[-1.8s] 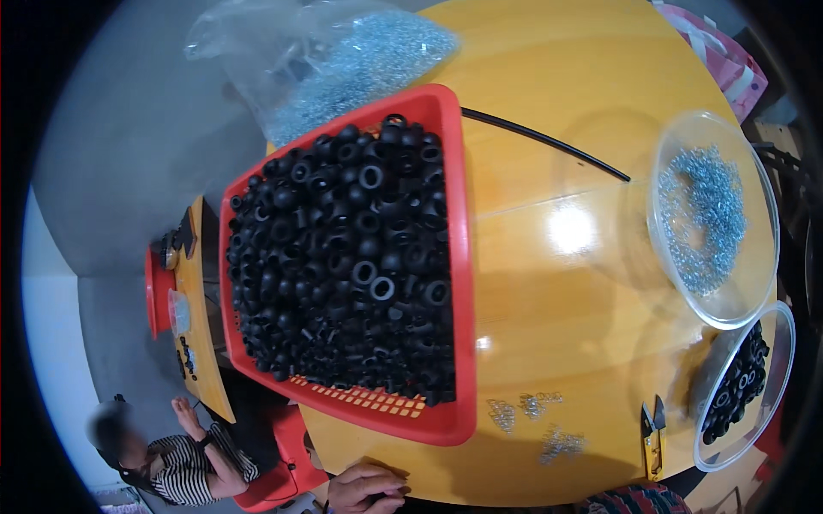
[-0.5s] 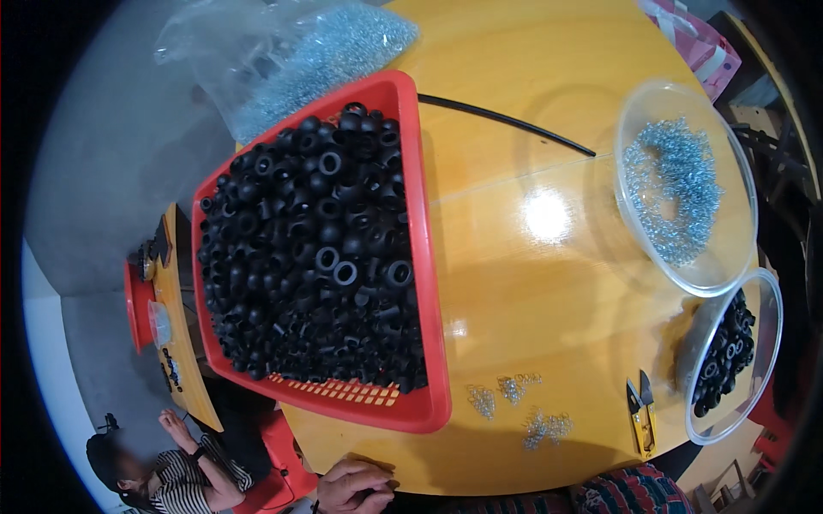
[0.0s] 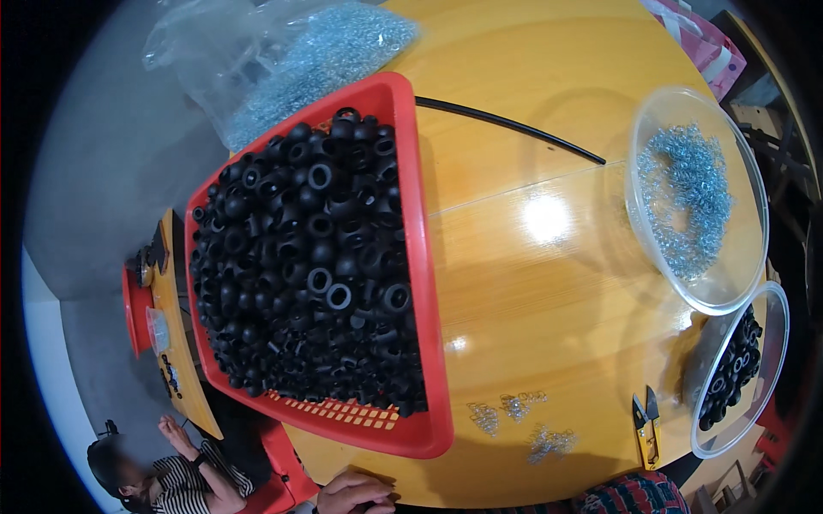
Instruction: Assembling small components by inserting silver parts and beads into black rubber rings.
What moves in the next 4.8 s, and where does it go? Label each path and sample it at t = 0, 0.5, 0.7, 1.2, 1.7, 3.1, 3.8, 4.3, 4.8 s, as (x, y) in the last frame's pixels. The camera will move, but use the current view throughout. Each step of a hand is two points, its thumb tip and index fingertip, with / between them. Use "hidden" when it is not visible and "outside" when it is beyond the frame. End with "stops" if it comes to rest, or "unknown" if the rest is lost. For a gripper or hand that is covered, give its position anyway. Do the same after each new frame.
black round hollow ring: hidden hidden hidden hidden hidden hidden outside outside (398, 499)
left hand: (393, 505)/(384, 483) (392, 497)/(384, 480) (392, 486)/(384, 473) (393, 474)/(390, 462) (390, 470)/(391, 459) (396, 476)/(396, 466) (390, 492)/(392, 478) outside/(397, 506) (392, 503)/(402, 494)
right hand: (511, 389)/(518, 383) (509, 388)/(516, 382) (497, 387)/(502, 377) (462, 453)/(473, 438) (450, 506)/(474, 504) (439, 270)/(440, 223) outside outside (546, 442)/(551, 434)

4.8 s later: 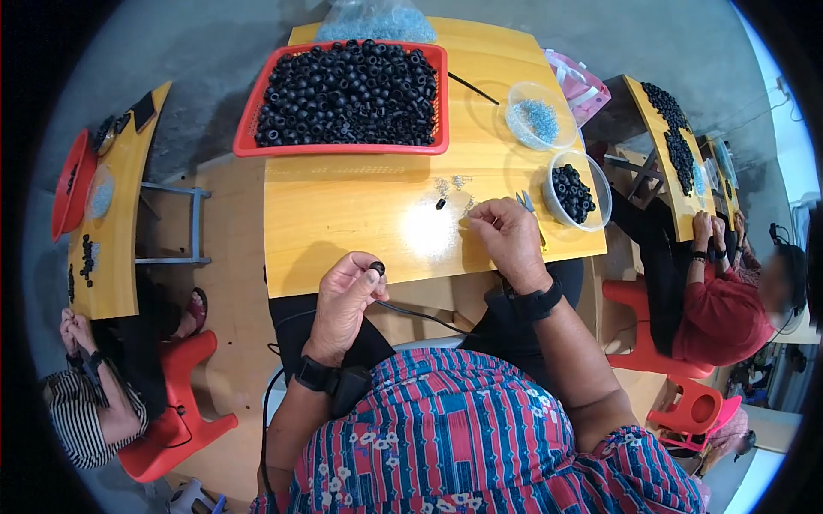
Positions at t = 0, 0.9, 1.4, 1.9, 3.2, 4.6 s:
right hand: (475, 223)/(477, 218) (488, 209)/(487, 201) (484, 199)/(480, 197) (481, 197)/(480, 198) (469, 202)/(472, 200) (436, 221)/(431, 224)

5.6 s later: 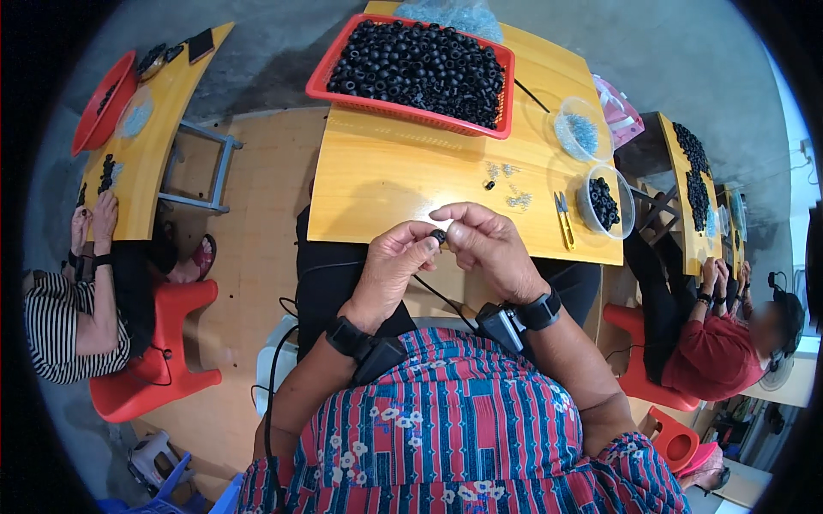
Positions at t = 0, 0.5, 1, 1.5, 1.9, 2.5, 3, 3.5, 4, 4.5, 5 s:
black round hollow ring: (438, 236) (436, 244) (432, 240) (435, 235) (436, 249) (436, 263) (441, 268) stops
small black cylindrical plug: (490, 185) (490, 185) (488, 185) (474, 204) (456, 249) (451, 263) stops
left hand: (431, 241)/(439, 234) (429, 246)/(434, 241) (427, 244)/(431, 239) (426, 240)/(432, 236) (428, 253)/(434, 247) (430, 268)/(437, 259) (437, 274)/(441, 264) stops
right hand: (450, 232)/(440, 221) (464, 237)/(460, 222) (499, 189)/(492, 184) (479, 213)/(478, 203) (459, 255)/(456, 244) (460, 261)/(452, 252) stops

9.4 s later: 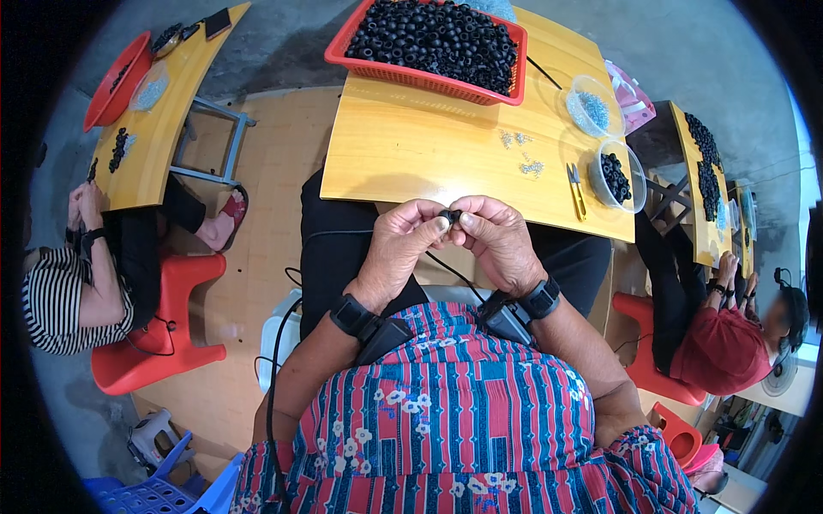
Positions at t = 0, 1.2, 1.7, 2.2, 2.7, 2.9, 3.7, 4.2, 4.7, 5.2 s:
left hand: (441, 221)/(447, 217) (447, 225)/(454, 210) (446, 221)/(456, 207) (446, 225)/(450, 212) (444, 223)/(449, 212) (445, 222)/(454, 208) (440, 222)/(448, 208) (451, 229)/(453, 195) (465, 236)/(462, 194) (463, 229)/(460, 189)
right hand: (464, 218)/(454, 208) (470, 211)/(453, 224) (468, 208)/(453, 219) (462, 211)/(450, 225) (462, 209)/(448, 225) (467, 205)/(449, 215) (465, 207)/(448, 220) (454, 219)/(447, 221) (451, 227)/(452, 207) (450, 224)/(452, 204)

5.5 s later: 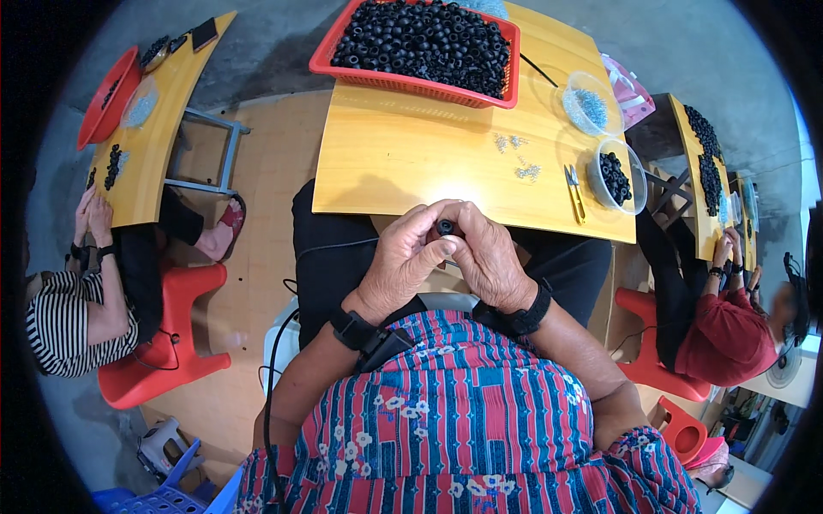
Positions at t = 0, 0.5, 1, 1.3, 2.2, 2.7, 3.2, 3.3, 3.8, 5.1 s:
black round hollow ring: hidden hidden hidden hidden hidden hidden hidden (411, 73) (444, 100) (435, 232)
left hand: (456, 244)/(455, 206) (453, 236)/(445, 187) (444, 239)/(457, 211) (436, 231)/(450, 204) (426, 230)/(439, 203) (429, 231)/(442, 206) (429, 229)/(441, 207) (428, 229)/(441, 206) (423, 222)/(434, 198) (429, 234)/(434, 230)
right hand: (444, 238)/(445, 217) (455, 229)/(457, 211) (622, 181)/(636, 180) (584, 164)/(590, 158) (424, 87)/(418, 66) (426, 77)/(425, 63) (410, 76)/(402, 62) (417, 79)/(410, 70) (448, 112)/(440, 89) (536, 200)/(540, 193)

